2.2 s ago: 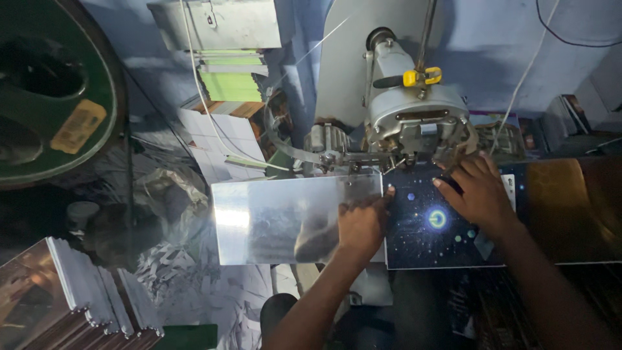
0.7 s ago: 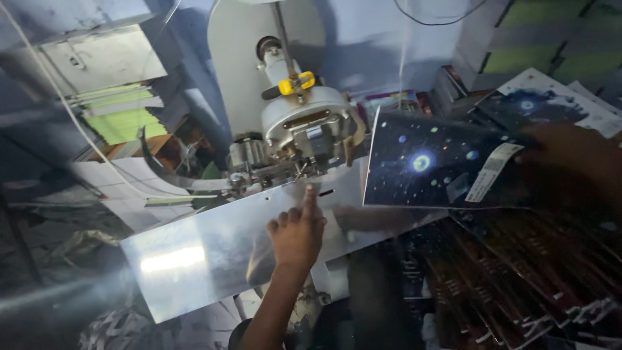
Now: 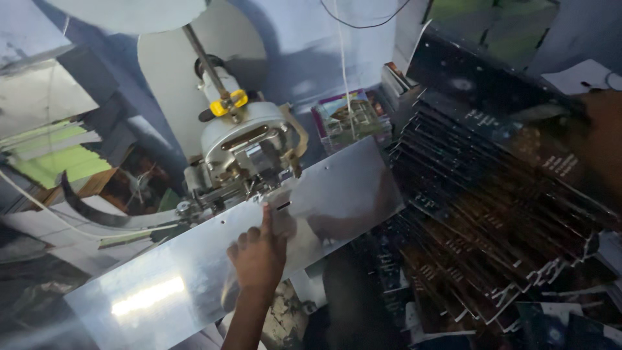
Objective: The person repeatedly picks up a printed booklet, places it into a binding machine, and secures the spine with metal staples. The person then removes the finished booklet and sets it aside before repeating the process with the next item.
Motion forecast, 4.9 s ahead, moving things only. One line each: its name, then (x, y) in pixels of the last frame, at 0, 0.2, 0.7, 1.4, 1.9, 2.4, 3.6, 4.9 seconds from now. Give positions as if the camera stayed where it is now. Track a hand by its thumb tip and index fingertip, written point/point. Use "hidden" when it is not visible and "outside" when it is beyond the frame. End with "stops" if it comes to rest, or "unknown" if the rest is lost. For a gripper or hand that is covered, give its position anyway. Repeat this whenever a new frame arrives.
blue and brown printed booklet: (539, 109) (548, 75) (556, 112) (533, 120) (533, 120) (533, 120) hidden hidden
left hand: (285, 240)/(266, 206) (283, 240)/(264, 205) (284, 237)/(265, 205) (287, 240)/(267, 205) (258, 241)/(252, 242) (222, 251)/(209, 241) (127, 312)/(88, 297) outside
right hand: (557, 124)/(561, 117) (567, 112)/(574, 90) (523, 134)/(519, 107) (438, 146)/(438, 111) (338, 199)/(333, 173) (259, 246)/(245, 229) (156, 267)/(137, 243) (155, 272)/(142, 248)

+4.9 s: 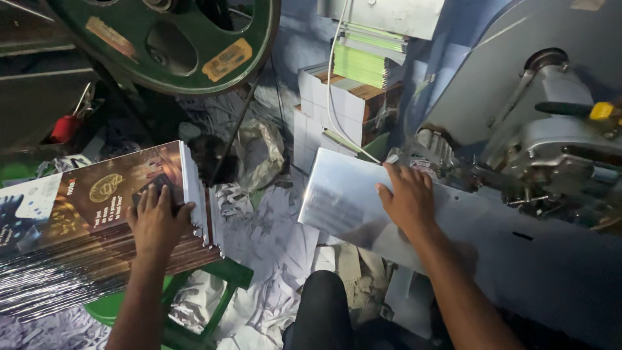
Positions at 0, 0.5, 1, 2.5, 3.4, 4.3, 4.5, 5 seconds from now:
blue and brown printed booklet: (58, 206) (58, 206) (61, 218) (177, 192) (174, 190) (244, 178) (255, 176) (259, 167)
left hand: (192, 207)/(163, 186) (183, 205)/(176, 190) (188, 226)/(185, 210) (253, 147)/(246, 148) (230, 145)/(226, 146) (221, 144)/(207, 151) (205, 141)/(189, 154) (167, 155)/(160, 160)
right hand: (378, 187)/(387, 164) (378, 186)/(386, 162) (360, 187)/(368, 165) (295, 191)/(295, 178) (287, 210)/(283, 207) (379, 194)/(372, 191) (387, 192)/(380, 184) (395, 192)/(389, 185)

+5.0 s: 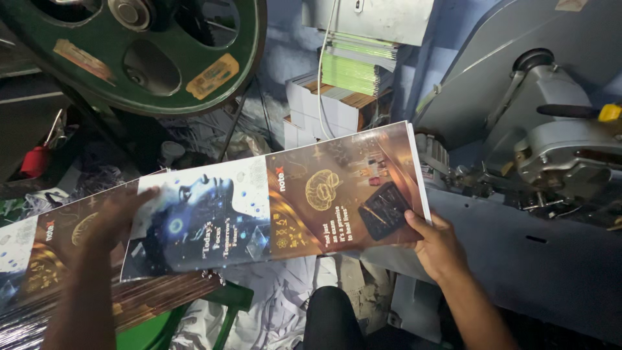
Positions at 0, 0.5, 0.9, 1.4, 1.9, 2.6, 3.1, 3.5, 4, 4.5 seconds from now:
blue and brown printed booklet: (269, 206) (265, 201) (262, 191) (264, 188) (244, 201) (256, 187) (297, 198) (309, 207) (328, 218) (351, 225)
left hand: (154, 192)/(146, 198) (50, 235)/(87, 209) (56, 233)/(49, 211) (55, 160)/(47, 152) (40, 136)/(36, 124) (99, 118)/(96, 106) (185, 124)/(184, 117) (209, 142)/(206, 134) (236, 154)/(226, 147) (247, 160)/(244, 153)
right hand: (412, 214)/(403, 206) (416, 204)/(407, 200) (433, 189)/(421, 191) (478, 171)/(446, 191) (448, 208)/(429, 208) (419, 216)/(405, 217) (435, 202)/(422, 199) (439, 214)/(442, 232) (461, 220)/(470, 237) (490, 225)/(497, 243)

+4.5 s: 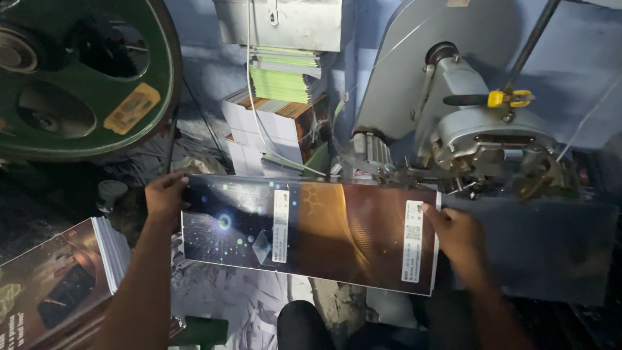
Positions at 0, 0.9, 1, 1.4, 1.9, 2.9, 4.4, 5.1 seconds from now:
blue and brown printed booklet: (299, 229) (339, 234) (343, 236) (346, 234) (346, 236) (347, 237) (402, 243) (432, 247)
left hand: (186, 180)/(184, 174) (220, 185)/(218, 182) (224, 186)/(221, 182) (226, 185)/(223, 181) (226, 186)/(224, 175) (226, 188)/(225, 177) (275, 192)/(275, 184) (300, 194)/(301, 187)
right hand: (424, 208)/(434, 223) (474, 218)/(503, 206) (475, 214)/(493, 193) (479, 218)/(490, 194) (483, 221)/(492, 196) (481, 220)/(488, 197) (540, 225)/(561, 202) (505, 222)/(519, 202)

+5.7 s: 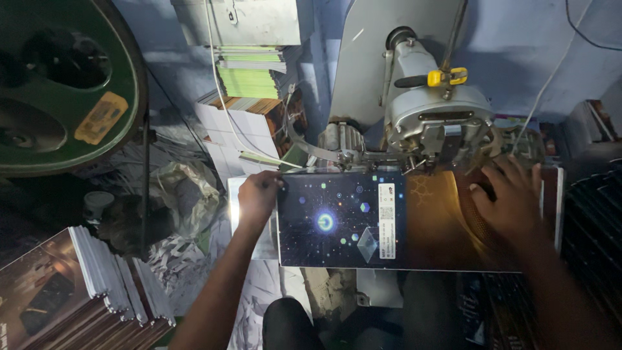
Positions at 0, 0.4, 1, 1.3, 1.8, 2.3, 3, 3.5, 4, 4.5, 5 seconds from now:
blue and brown printed booklet: (407, 221) (426, 221) (444, 222) (445, 221) (459, 223) (480, 222) (492, 220) (497, 222) (512, 223) (530, 222) (543, 222)
left hand: (280, 182)/(277, 172) (291, 186)/(291, 185) (304, 189)/(308, 182) (308, 188)/(311, 182) (317, 190)/(320, 184) (338, 194)/(343, 187) (353, 189)/(355, 189) (357, 190)/(360, 188) (371, 194)/(375, 190) (384, 206)/(391, 188) (396, 210)/(403, 188)
right hand: (473, 189)/(485, 168) (436, 194)/(443, 174) (453, 193)/(460, 168) (455, 194)/(461, 167) (442, 190)/(455, 166) (448, 194)/(456, 166) (460, 192)/(469, 167) (464, 192)/(474, 166) (429, 198)/(439, 175) (444, 196)/(453, 171) (458, 197)/(466, 176)

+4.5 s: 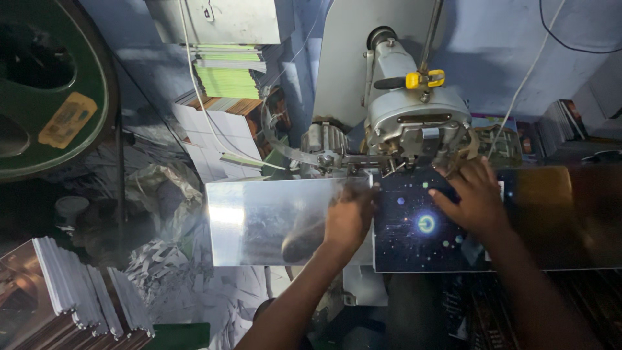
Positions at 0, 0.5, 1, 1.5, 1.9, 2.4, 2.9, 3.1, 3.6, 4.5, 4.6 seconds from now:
blue and brown printed booklet: (515, 219) (527, 218) (529, 220) (536, 222) (585, 230) outside hidden hidden hidden hidden hidden
left hand: (371, 206)/(378, 187) (383, 209)/(390, 187) (384, 211)/(390, 188) (387, 214)/(389, 187) (387, 217)/(386, 187) (388, 221)/(388, 189) (386, 223)/(386, 191) (387, 221)/(385, 193) (386, 222)/(384, 192) (270, 234)/(262, 205) (238, 238)/(227, 221)
right hand: (431, 194)/(439, 168) (444, 194)/(452, 173) (460, 203)/(465, 172) (530, 208)/(521, 165) (587, 217)/(588, 178) outside outside outside outside (404, 226)/(397, 208) (374, 224)/(366, 207)

